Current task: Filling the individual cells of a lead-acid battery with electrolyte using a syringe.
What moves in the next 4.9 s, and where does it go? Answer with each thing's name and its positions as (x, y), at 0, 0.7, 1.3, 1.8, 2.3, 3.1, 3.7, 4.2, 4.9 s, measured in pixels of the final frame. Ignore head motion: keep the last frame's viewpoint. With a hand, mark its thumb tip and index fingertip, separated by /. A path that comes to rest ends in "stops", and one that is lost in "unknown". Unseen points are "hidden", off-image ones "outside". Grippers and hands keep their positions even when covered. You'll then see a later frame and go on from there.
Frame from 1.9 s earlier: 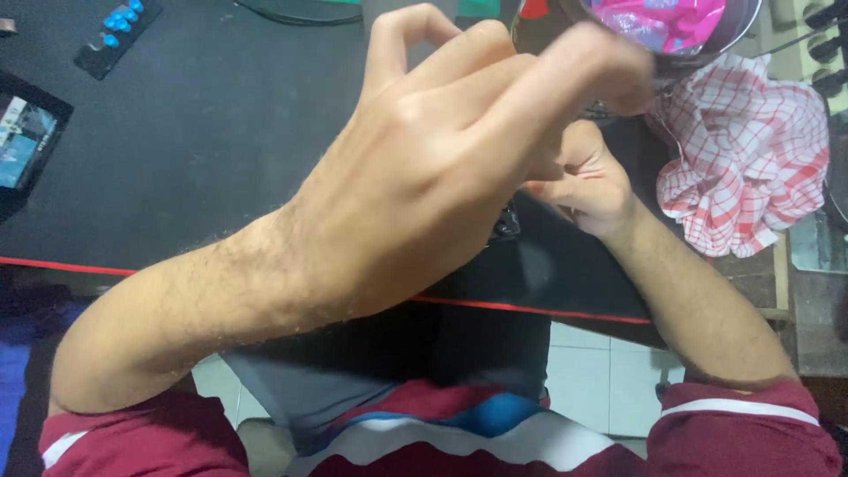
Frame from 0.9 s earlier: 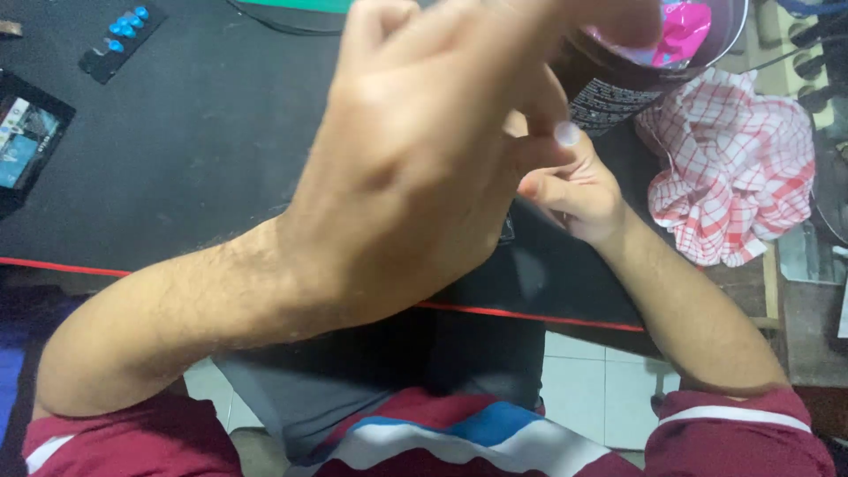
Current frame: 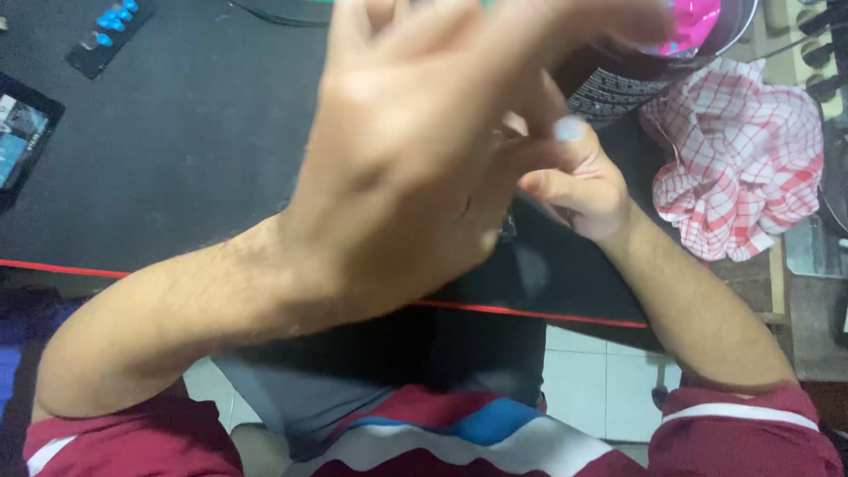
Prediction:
translucent plastic syringe: (549, 151) (549, 148) (534, 159) (557, 164) (535, 160) (540, 152) (543, 146) (535, 162) (538, 163)
left hand: (512, 127)/(567, 79) (492, 121)/(604, 43) (472, 126)/(589, 65) (486, 109)/(625, 47) (497, 122)/(603, 74) (520, 111)/(552, 110) (515, 108)/(587, 121) (525, 91)/(631, 54) (494, 136)/(614, 53)
right hand: (518, 181)/(504, 154) (517, 182)/(503, 175) (526, 179)/(526, 175) (524, 189)/(503, 118) (520, 186)/(504, 186) (517, 182)/(508, 193) (520, 177)/(543, 204) (513, 177)/(541, 216) (517, 181)/(544, 213)

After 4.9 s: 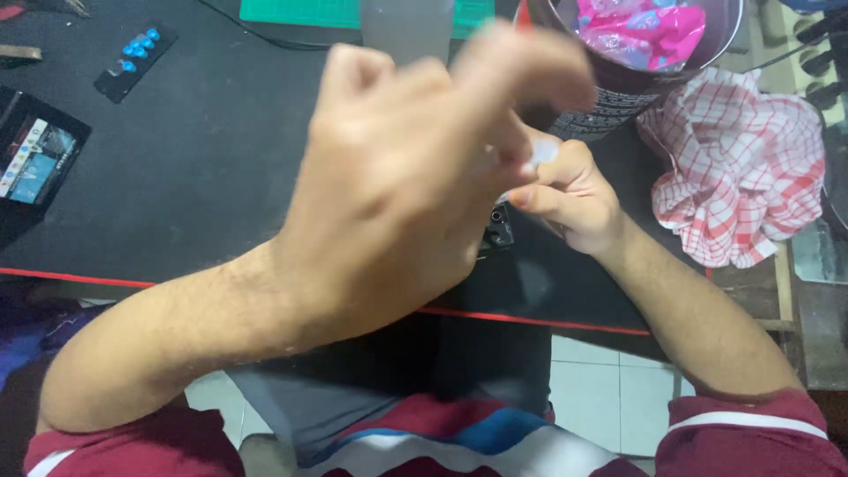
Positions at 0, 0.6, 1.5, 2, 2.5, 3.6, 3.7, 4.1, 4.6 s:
left hand: (480, 145)/(583, 68) (512, 138)/(590, 85) (495, 150)/(576, 94) (498, 140)/(568, 100) (521, 158)/(566, 89) (537, 124)/(532, 36) (530, 123)/(518, 34) (519, 144)/(556, 66) (523, 136)/(570, 109)
right hand: (511, 188)/(540, 218) (513, 188)/(527, 210) (512, 189)/(530, 215) (512, 189)/(498, 202) (516, 190)/(498, 198) (514, 179)/(473, 207) (515, 178)/(487, 214) (513, 183)/(495, 212) (513, 180)/(533, 215)

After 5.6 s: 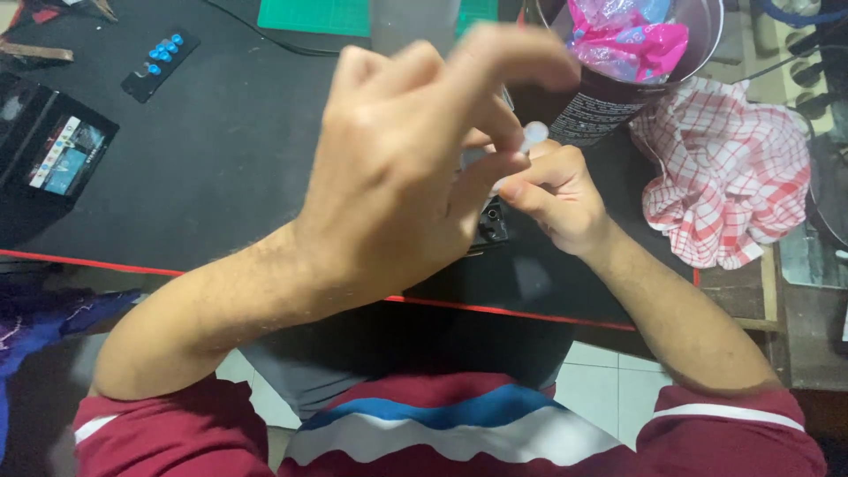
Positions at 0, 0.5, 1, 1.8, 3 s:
translucent plastic syringe: (515, 160) (507, 163) (508, 161) (501, 171) (499, 171)
left hand: (486, 131)/(560, 75) (483, 122)/(564, 88) (504, 125)/(567, 89) (504, 127)/(534, 115) (437, 268)/(405, 182)
right hand: (502, 181)/(524, 209) (503, 184)/(521, 213) (503, 184)/(534, 214) (502, 181)/(517, 212) (501, 203)/(469, 144)

